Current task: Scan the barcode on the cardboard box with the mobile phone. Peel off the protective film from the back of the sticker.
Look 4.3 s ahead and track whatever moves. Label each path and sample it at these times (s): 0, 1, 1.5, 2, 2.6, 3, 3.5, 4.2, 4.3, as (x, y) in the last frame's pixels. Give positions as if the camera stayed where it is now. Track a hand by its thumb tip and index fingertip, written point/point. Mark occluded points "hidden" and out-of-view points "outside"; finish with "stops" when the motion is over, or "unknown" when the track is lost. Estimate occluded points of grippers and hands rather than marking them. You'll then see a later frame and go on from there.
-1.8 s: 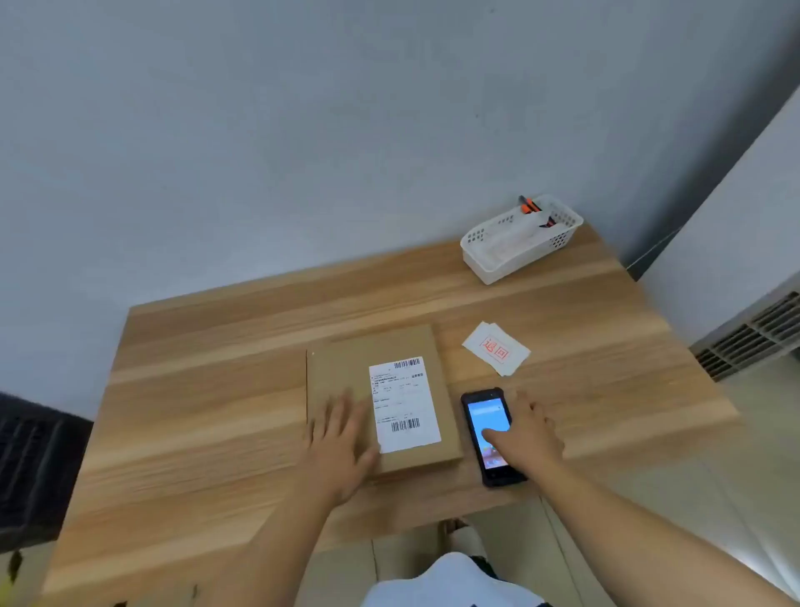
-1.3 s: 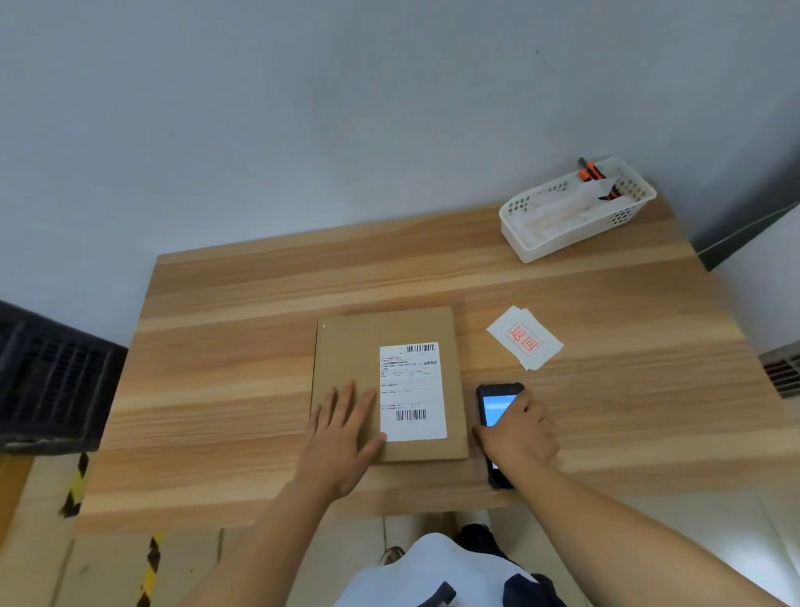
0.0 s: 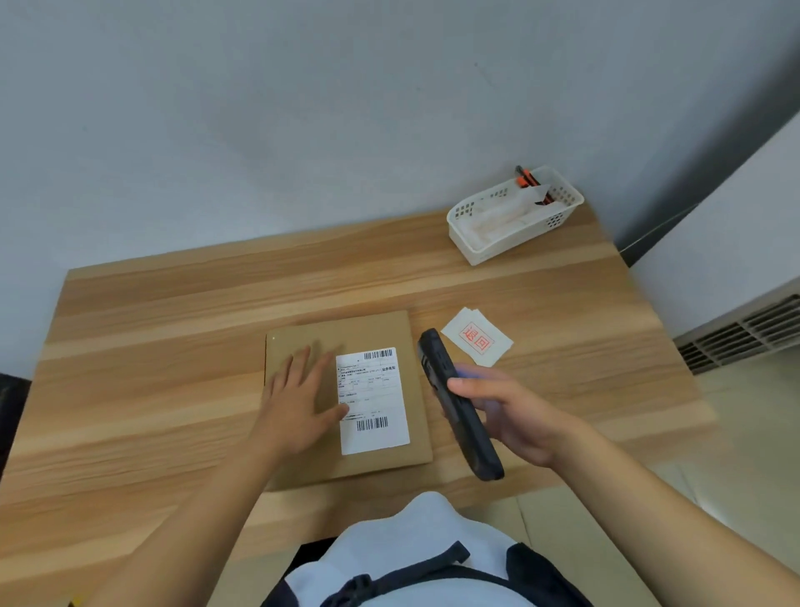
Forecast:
black mobile phone: (460, 404) (422, 485) (432, 510) (477, 502) (495, 489) (504, 451) (478, 424) (468, 419) (468, 419)
left hand: (346, 401)/(333, 342) (327, 428)/(332, 371) (327, 436)/(334, 373) (327, 438)/(333, 375) (330, 438)/(334, 374) (331, 437)/(338, 375) (330, 439)/(342, 366) (341, 432)/(324, 378) (342, 431)/(323, 378)
right hand: (449, 386)/(425, 384) (377, 496)/(403, 462) (379, 518)/(414, 483) (423, 510)/(449, 468) (447, 499)/(467, 455) (470, 461)/(489, 421) (452, 428)/(491, 392) (439, 426)/(480, 387) (440, 427)/(480, 388)

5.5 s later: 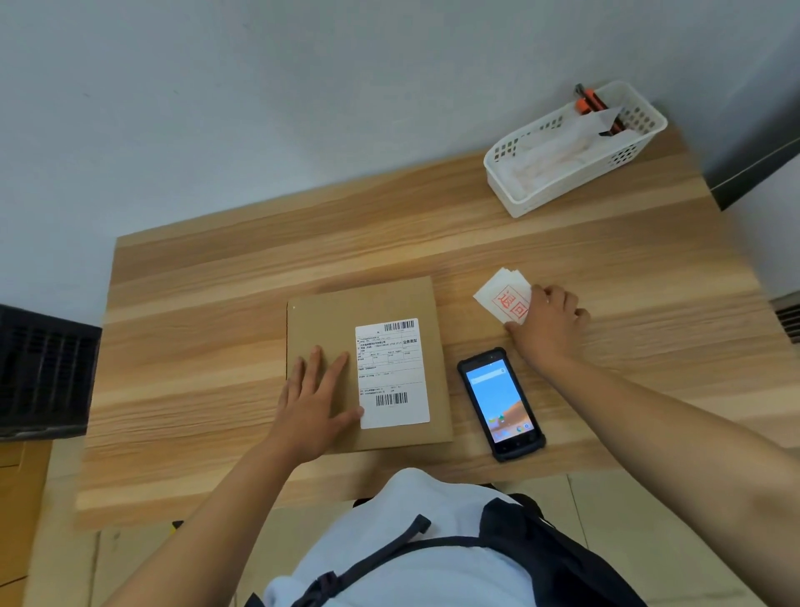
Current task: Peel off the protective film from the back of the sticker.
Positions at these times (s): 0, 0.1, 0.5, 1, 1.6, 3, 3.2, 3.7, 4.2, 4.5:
white sticker with red characters: (510, 302) (511, 303) (515, 317) (514, 292) (455, 324) (413, 277) (427, 289) (473, 340) (451, 328) (460, 319)
left hand: (361, 405)/(341, 350) (361, 404)/(341, 350) (360, 404)/(341, 350) (389, 354)/(380, 316) (423, 375)/(425, 336) (417, 340)/(408, 298) (424, 357)/(413, 306) (452, 391)/(455, 346) (449, 400)/(436, 330) (436, 384)/(426, 341)
right hand: (510, 326)/(535, 295) (515, 325)/(536, 295) (546, 316)/(540, 306) (550, 308)/(550, 300) (554, 348)/(534, 327) (469, 395)/(485, 399) (499, 408)/(499, 368) (601, 381)/(634, 373) (540, 402)/(564, 406) (534, 408)/(553, 408)

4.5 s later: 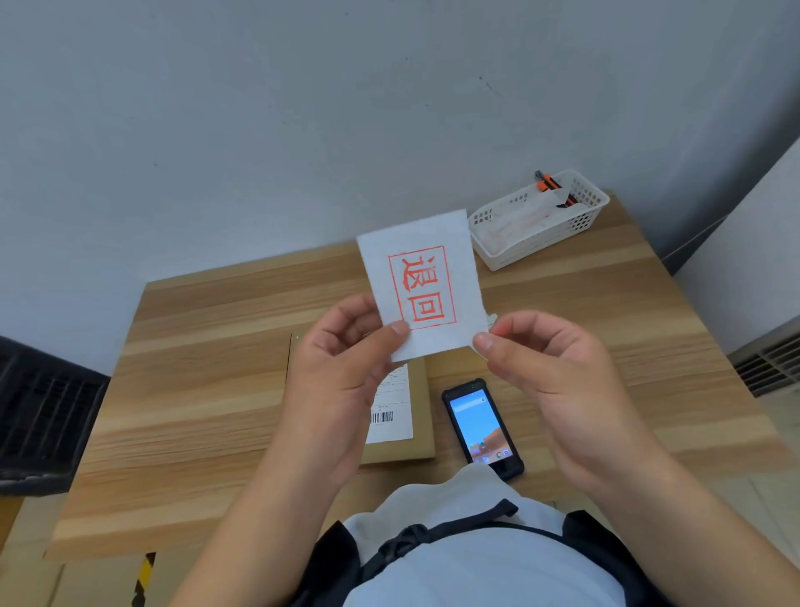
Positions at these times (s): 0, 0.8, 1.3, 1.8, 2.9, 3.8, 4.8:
white sticker with red characters: (422, 287) (414, 271) (441, 306) (450, 303) (412, 260) (435, 334) (478, 336)
left hand: (403, 330)/(397, 298) (394, 309)/(383, 286) (379, 300)/(395, 283) (394, 308)/(406, 298) (417, 306)/(410, 284) (463, 357)/(473, 319) (468, 356)/(477, 333)
right hand: (472, 342)/(484, 339) (487, 333)/(485, 331) (501, 330)/(474, 318) (521, 303)/(494, 307) (452, 343)/(439, 332) (463, 338)/(456, 341) (479, 348)/(476, 358)

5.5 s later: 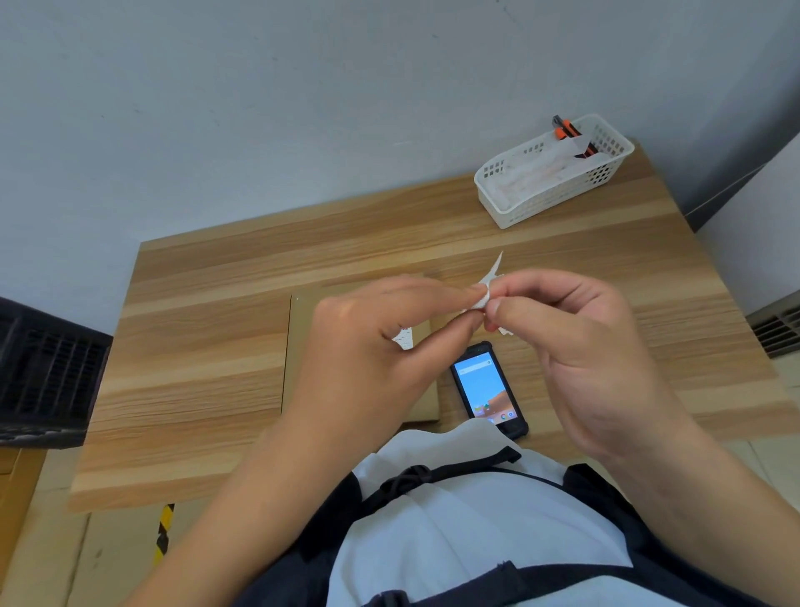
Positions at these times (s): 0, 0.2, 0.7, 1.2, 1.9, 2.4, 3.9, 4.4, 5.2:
white sticker with red characters: (480, 298) (477, 307) (443, 297) (445, 272) (438, 317) (448, 317) (447, 320) (448, 328) (436, 335)
left hand: (467, 310)/(479, 290) (477, 315)/(481, 296) (477, 316)/(481, 293) (466, 303)/(476, 276) (459, 316)/(478, 309) (458, 322)/(469, 312) (456, 327)/(463, 311) (461, 329)/(470, 314) (447, 326)/(458, 315)
right hand: (484, 310)/(482, 308) (491, 313)/(487, 326) (484, 307)/(478, 310) (493, 298)/(480, 292) (467, 316)/(468, 319) (474, 317)/(479, 327) (463, 324)/(465, 323) (463, 326)/(470, 325) (456, 323)/(461, 327)

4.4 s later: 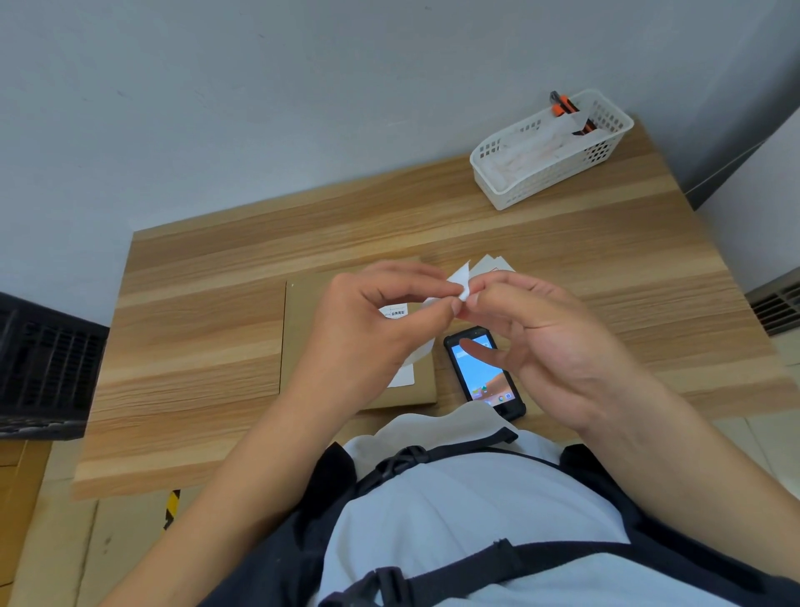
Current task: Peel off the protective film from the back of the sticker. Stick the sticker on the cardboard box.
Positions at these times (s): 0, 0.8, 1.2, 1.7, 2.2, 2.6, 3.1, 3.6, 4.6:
white sticker with red characters: (441, 307) (429, 314) (432, 315) (423, 313) (382, 303) (340, 257) (288, 226) (347, 224) (353, 238)
white sticker backing film: hidden hidden hidden hidden (415, 293) (430, 268) (513, 264) (525, 150) (527, 159)
left hand: (455, 308)/(464, 292) (441, 305)/(451, 293) (443, 312)/(444, 306) (421, 319)/(426, 329) (349, 295)/(356, 304) (287, 261)/(304, 260) (263, 226)/(272, 222) (316, 222)/(327, 220) (345, 247)/(349, 246)
right hand: (458, 305)/(464, 303) (450, 301)/(454, 304) (446, 307)/(447, 315) (432, 314)/(428, 321) (423, 304)/(416, 309) (456, 279)/(453, 274) (519, 255)/(513, 253) (518, 139)/(530, 144) (361, 217)/(366, 236)

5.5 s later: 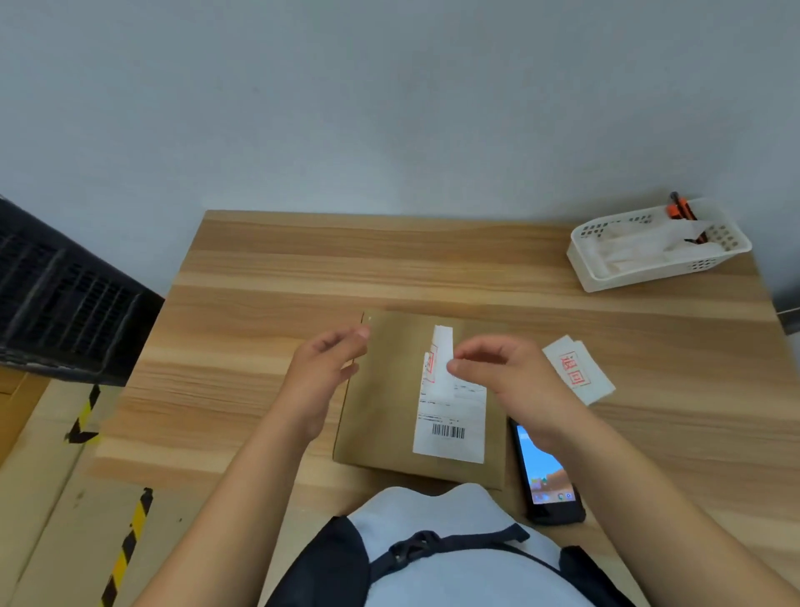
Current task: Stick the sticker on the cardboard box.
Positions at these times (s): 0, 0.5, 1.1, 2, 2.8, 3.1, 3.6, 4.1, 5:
white sticker with red characters: (436, 363) (406, 361) (384, 382) (391, 344) stops
left hand: (365, 334)/(371, 333) (371, 353)/(379, 341) (354, 379)/(355, 368) (364, 336)/(370, 321) (361, 336)/(365, 301) (375, 352)/(383, 318) (361, 348)/(368, 317) (360, 350)/(368, 317) (378, 351)/(380, 316)
right hand: (449, 365)/(449, 363) (443, 370)/(443, 369) (416, 391)/(415, 385) (422, 353)/(424, 341) (424, 348)/(443, 328) (404, 356)/(410, 323) (422, 356)/(429, 323) (418, 359)/(426, 323) (426, 360)/(426, 324)

